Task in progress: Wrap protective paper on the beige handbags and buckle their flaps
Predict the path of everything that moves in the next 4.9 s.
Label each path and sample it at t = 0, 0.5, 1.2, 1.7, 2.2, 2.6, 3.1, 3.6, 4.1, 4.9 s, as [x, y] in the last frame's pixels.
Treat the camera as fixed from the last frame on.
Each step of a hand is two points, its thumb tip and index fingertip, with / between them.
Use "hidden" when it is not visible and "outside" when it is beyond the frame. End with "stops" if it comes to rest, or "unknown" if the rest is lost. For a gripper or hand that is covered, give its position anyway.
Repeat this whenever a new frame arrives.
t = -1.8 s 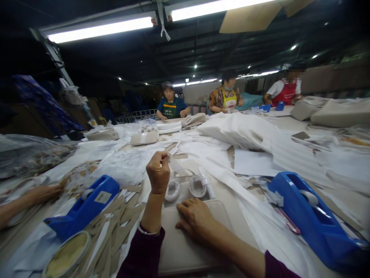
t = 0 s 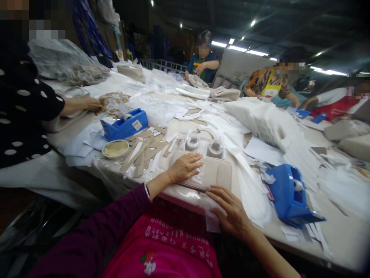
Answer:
beige handbag with coiled straps: [202, 170] [202, 169] [199, 168] [195, 169] [198, 168] [198, 168] [200, 164] [200, 164] [201, 168] [200, 168]
translucent protective paper strip: [205, 193] [194, 193] [186, 195] [194, 172] [196, 164] [198, 165] [202, 162] [201, 165] [199, 165] [195, 167]
left hand: [198, 173]/[204, 165] [198, 171]/[203, 163] [197, 174]/[202, 164] [191, 170]/[199, 169] [195, 173]/[200, 161] [198, 175]/[201, 169] stops
right hand: [211, 211]/[205, 197] [198, 206]/[187, 198] [182, 212]/[178, 206] [199, 159]/[198, 163] [200, 157]/[199, 159] [205, 156]/[202, 155] unknown

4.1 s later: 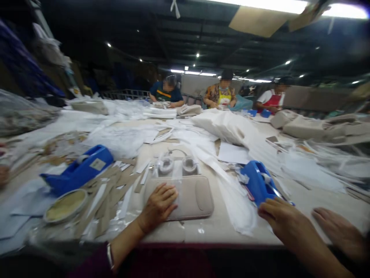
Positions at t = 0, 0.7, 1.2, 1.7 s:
right hand: [260, 212]/[261, 219] [174, 183]/[175, 184] [169, 183]/[172, 185] [175, 178]/[175, 167]

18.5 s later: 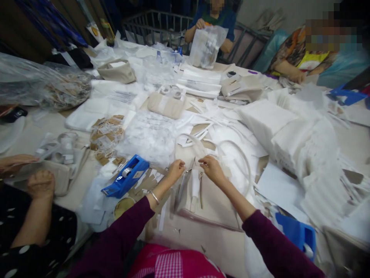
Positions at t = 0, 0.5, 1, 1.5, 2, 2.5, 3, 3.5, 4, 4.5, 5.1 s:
beige handbag with long loop handles: [209, 197] [206, 195] [205, 194] [205, 192] [205, 194] [205, 193] [204, 193] [212, 193] [213, 194] [217, 197] [250, 197]
left hand: [184, 167]/[184, 164] [188, 168]/[187, 170] [186, 164]/[185, 167] [191, 169]/[190, 170] [190, 170]/[189, 169] [190, 170]/[189, 168] [190, 167]/[190, 167] [182, 163]/[182, 165] [187, 171]/[188, 170] [190, 165]/[188, 167] unknown
right hand: [203, 165]/[200, 162] [191, 167]/[190, 167] [191, 167]/[190, 167] [193, 166]/[190, 167] [194, 166]/[190, 167] [193, 167]/[190, 167] [193, 167]/[190, 167] [227, 166]/[224, 161] [252, 214]/[251, 209] [264, 227]/[259, 221] [288, 234]/[280, 221]

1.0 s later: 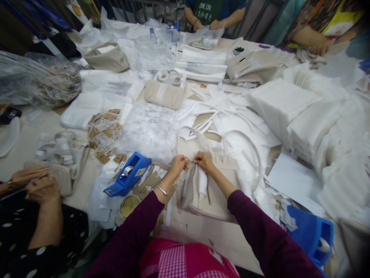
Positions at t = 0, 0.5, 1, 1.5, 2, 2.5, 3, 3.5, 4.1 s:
beige handbag with long loop handles: [211, 190] [211, 189] [211, 190] [211, 190] [211, 190] [219, 190] [220, 191] [225, 195] [267, 200]
left hand: [190, 159]/[189, 162] [195, 165]/[194, 166] [195, 166]/[194, 165] [194, 165]/[193, 163] [194, 162]/[194, 163] [185, 158]/[185, 160] [191, 167]/[192, 165] [194, 161]/[193, 164] unknown
right hand: [195, 161]/[194, 162] [198, 161]/[194, 162] [199, 161]/[195, 162] [198, 161]/[194, 162] [197, 162]/[194, 162] [237, 161]/[233, 156] [264, 212]/[262, 206] [277, 225]/[272, 218] [313, 240]/[302, 225]

